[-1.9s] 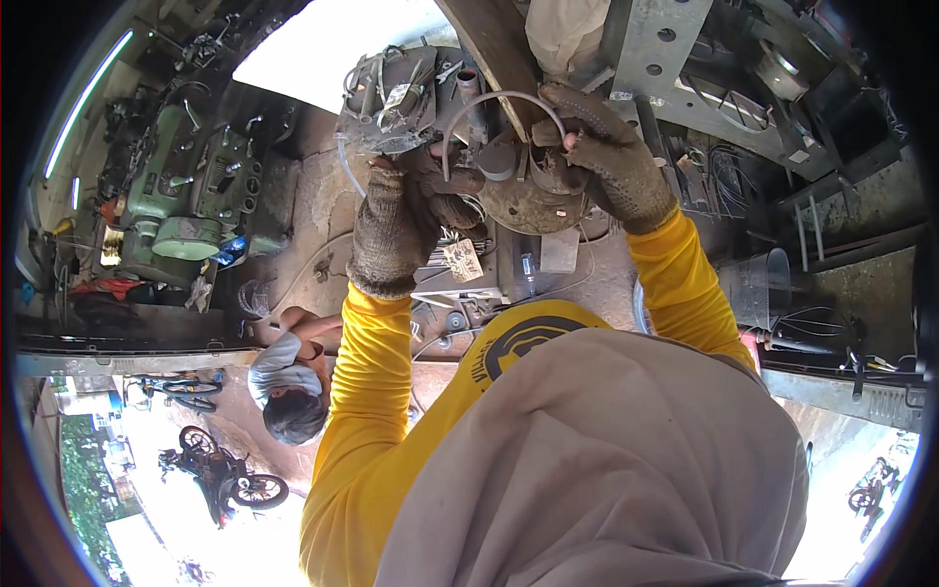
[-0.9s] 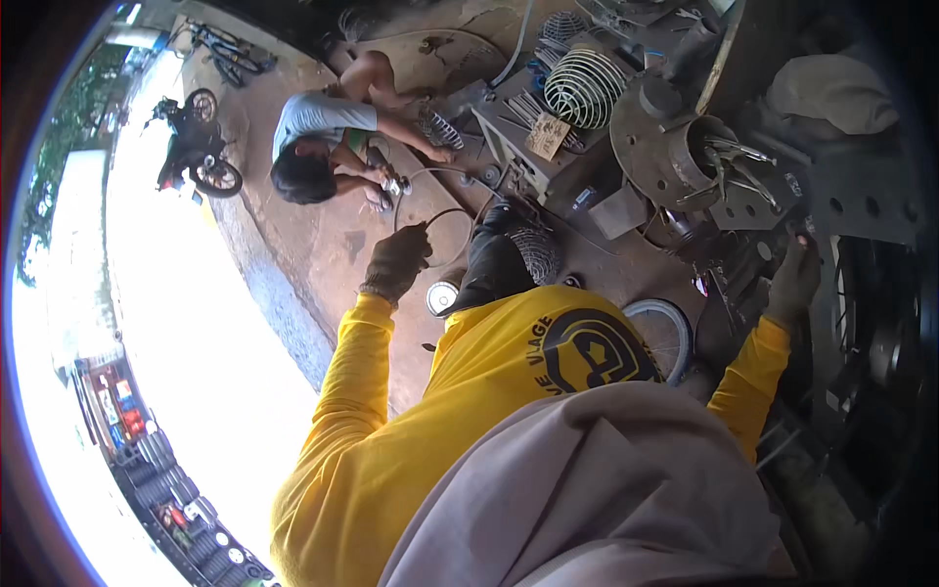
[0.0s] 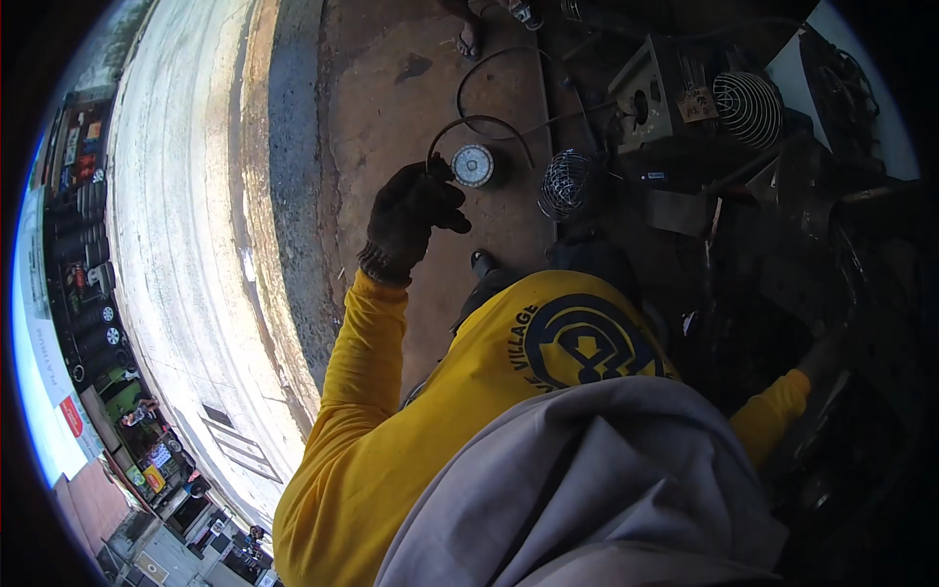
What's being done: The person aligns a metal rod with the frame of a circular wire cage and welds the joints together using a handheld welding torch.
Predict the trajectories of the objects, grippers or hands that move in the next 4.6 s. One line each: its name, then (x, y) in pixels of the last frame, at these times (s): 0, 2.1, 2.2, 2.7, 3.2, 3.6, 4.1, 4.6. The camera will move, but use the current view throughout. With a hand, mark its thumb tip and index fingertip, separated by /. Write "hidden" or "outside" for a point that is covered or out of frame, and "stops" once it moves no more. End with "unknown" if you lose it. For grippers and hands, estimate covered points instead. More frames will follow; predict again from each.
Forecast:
curved metal rod: (484, 119) (289, 116) (287, 95) (314, 11) outside outside outside outside
left hand: (423, 179)/(443, 169) (266, 143)/(262, 140) (263, 115)/(260, 113) (288, 27)/(287, 25) outside outside outside outside
right hand: (843, 325)/(844, 323) (413, 135)/(418, 129) (405, 104)/(411, 98) (404, 64)/(409, 67) outside outside outside outside

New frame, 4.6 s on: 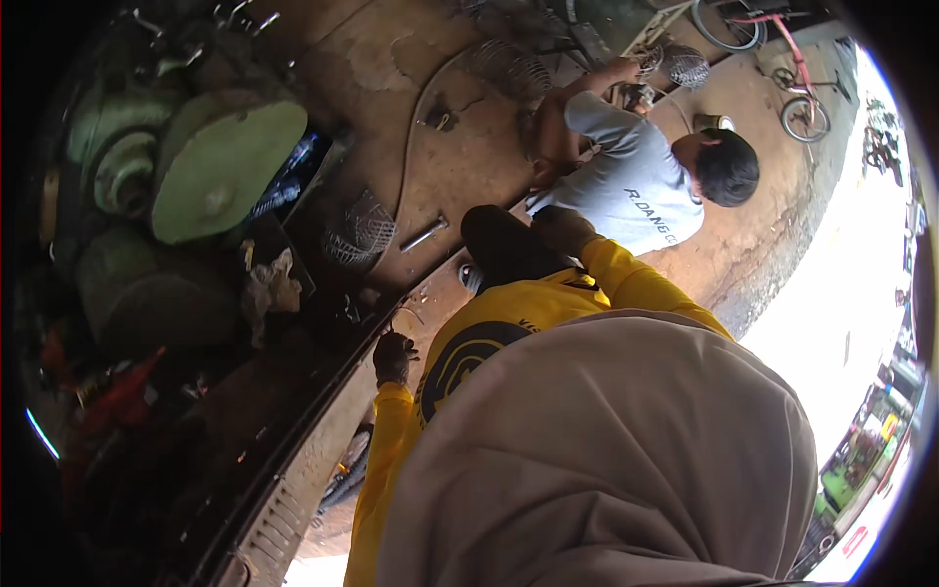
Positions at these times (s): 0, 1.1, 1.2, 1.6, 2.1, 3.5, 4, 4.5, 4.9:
curved metal rod: (405, 308) outside outside outside outside hidden hidden hidden hidden
left hand: (402, 336)/(407, 337) outside outside outside outside unknown
right hand: (536, 226)/(536, 227) (507, 62)/(503, 62) (489, 43)/(489, 46) outside outside unknown

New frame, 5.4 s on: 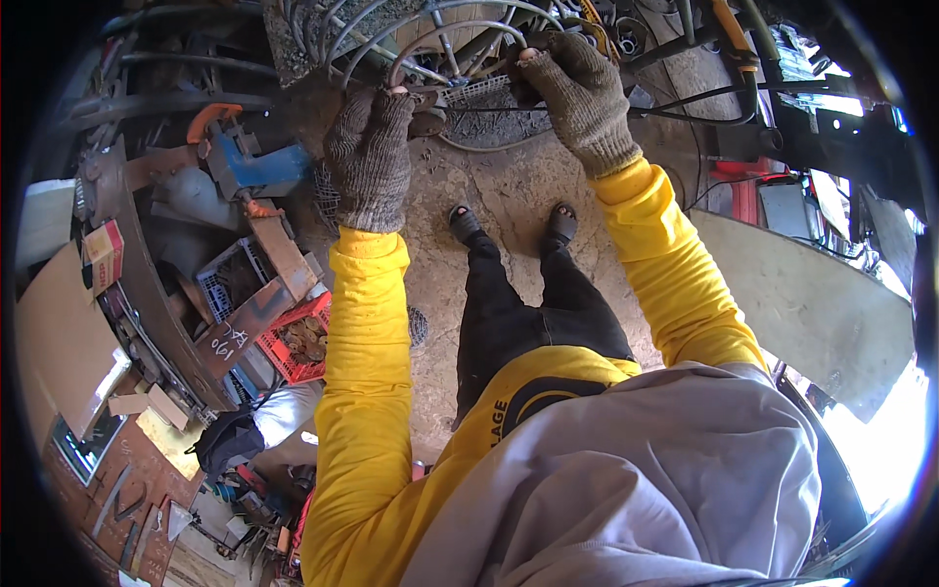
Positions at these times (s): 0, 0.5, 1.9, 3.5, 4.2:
curved metal rod: (458, 23) (458, 26) (455, 26) (455, 27) (567, 140)
left hand: (403, 95)/(398, 79) (399, 90)/(398, 91) (397, 92)/(393, 82) (399, 91)/(399, 83) outside
right hand: (523, 57)/(520, 64) (524, 58)/(521, 51) (517, 55)/(507, 64) (518, 68)/(511, 73) (617, 187)/(602, 183)

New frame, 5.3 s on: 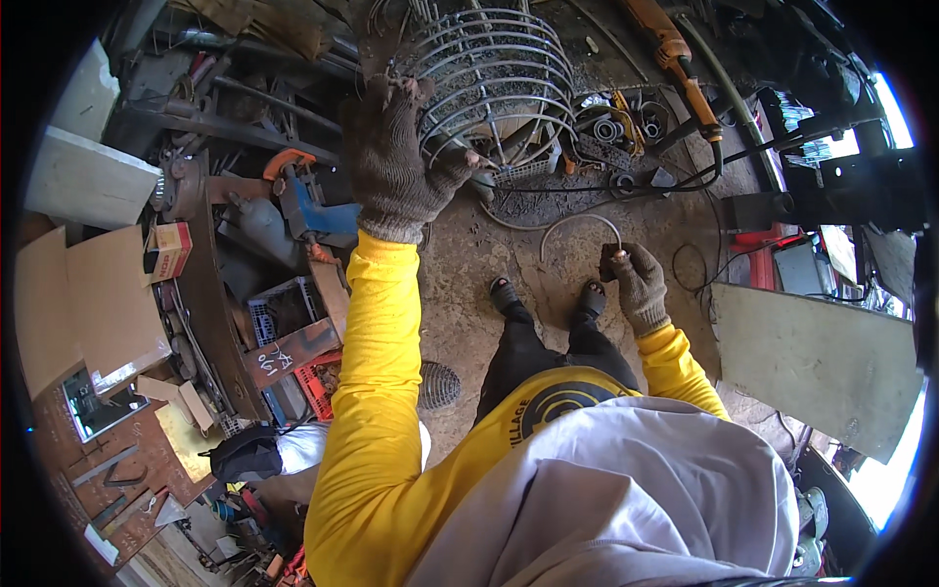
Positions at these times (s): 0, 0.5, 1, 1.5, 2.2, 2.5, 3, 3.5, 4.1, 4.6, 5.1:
curved metal rod: (578, 216) (579, 220) (572, 214) (503, 127) (502, 121) (495, 140) (497, 128) stops
left hand: (484, 155)/(418, 82) (499, 180)/(441, 108) (488, 207)/(439, 156) (476, 184)/(477, 174) (462, 172)/(460, 162) (459, 171)/(458, 156) (463, 170)/(458, 159) stops
right hand: (617, 252)/(605, 254) (616, 257)/(605, 256) (611, 248)/(599, 246) (547, 160)/(542, 162) (545, 155)/(541, 154) (546, 150)/(541, 152) (545, 151)/(542, 152) (544, 151)/(544, 157) (544, 154)/(542, 155) (544, 153)/(544, 155) (542, 150)/(553, 165)

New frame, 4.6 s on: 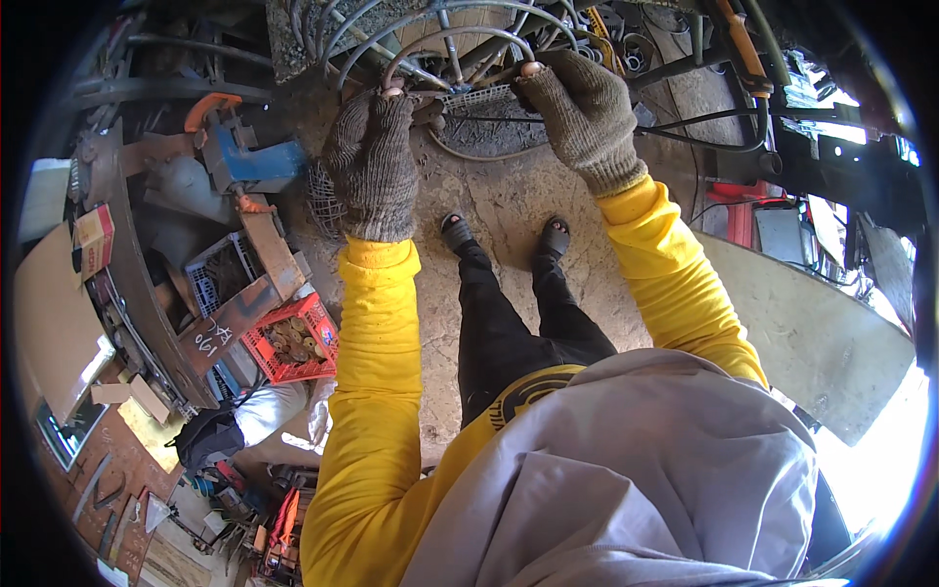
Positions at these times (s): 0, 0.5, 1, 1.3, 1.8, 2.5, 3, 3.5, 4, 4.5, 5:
curved metal rod: (458, 29) (455, 29) (460, 31) (454, 38) (424, 53) (454, 25) (460, 28) (459, 22) stops
handheld welding torch: hidden hidden hidden hidden (850, 97) hidden (859, 163) (725, 92) (687, 85) (673, 80) (659, 69)
left hand: (398, 99)/(390, 86) (402, 97)/(392, 85) (394, 93)/(392, 83) (387, 97)/(388, 81) (368, 101)/(358, 78) (397, 87)/(386, 68) (404, 85)/(395, 67) (403, 85)/(390, 67) (412, 95)/(387, 68) (410, 92)/(396, 74) (407, 93)/(401, 73)
right hand: (523, 71)/(520, 74) (519, 66)/(532, 89) (619, 208)/(607, 215) (728, 214)/(712, 212) (822, 108)/(830, 111) unknown

